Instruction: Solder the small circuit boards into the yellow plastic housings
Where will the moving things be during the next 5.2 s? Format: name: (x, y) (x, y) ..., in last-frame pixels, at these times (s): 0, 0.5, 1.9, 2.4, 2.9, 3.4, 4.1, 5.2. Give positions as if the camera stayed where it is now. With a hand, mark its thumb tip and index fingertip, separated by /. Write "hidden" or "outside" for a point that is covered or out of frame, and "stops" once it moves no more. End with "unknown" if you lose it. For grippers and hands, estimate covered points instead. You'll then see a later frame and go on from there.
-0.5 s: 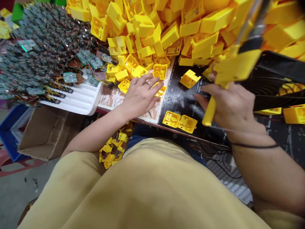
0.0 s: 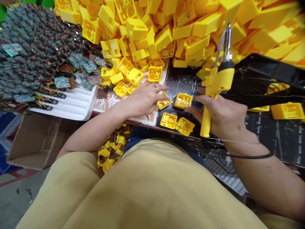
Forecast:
yellow soldering gun: (218, 81) (211, 82) (215, 95) (225, 105) (213, 109) (217, 109) (219, 108) hidden
yellow plastic housing: (183, 101) (189, 104) (188, 108) stops
yellow plastic housing: (163, 102) (170, 103) (176, 107) stops
yellow plastic housing: (155, 74) (155, 74) (155, 74) (158, 73) (153, 108) (163, 105) (156, 121) (156, 121)
yellow plastic housing: hidden hidden hidden hidden hidden (172, 94) (174, 94) (158, 110)
left hand: (159, 103)/(167, 101) (161, 101)/(171, 98) (175, 109)/(181, 99) (169, 87)/(168, 70) (148, 117)/(158, 110) (154, 113)/(156, 111) (172, 102)/(169, 88) (154, 112)/(153, 95)
right hand: (185, 107)/(190, 98) (184, 108)/(195, 98) (185, 128)/(195, 110) (189, 133)/(198, 118) (185, 136)/(193, 120) (185, 132)/(193, 118) (183, 131)/(195, 117) unknown

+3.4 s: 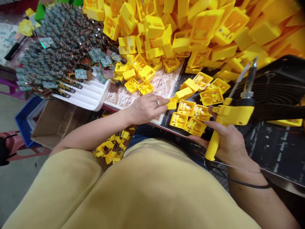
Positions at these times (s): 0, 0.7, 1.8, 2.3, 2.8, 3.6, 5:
yellow soldering gun: (232, 115) (235, 115) hidden hidden (225, 100) (193, 78) (207, 130)
yellow plastic housing: (172, 104) (163, 120) stops
yellow plastic housing: (183, 94) (185, 95) (166, 109) stops
small circuit board with wires: hidden hidden hidden (110, 49) (150, 99) (165, 96) hidden
left hand: (161, 111)/(164, 110) (182, 102)/(181, 87) (162, 110)/(163, 94) (112, 50)/(111, 50) (155, 79)/(152, 82) (140, 97)/(142, 97) (157, 107)/(157, 109)

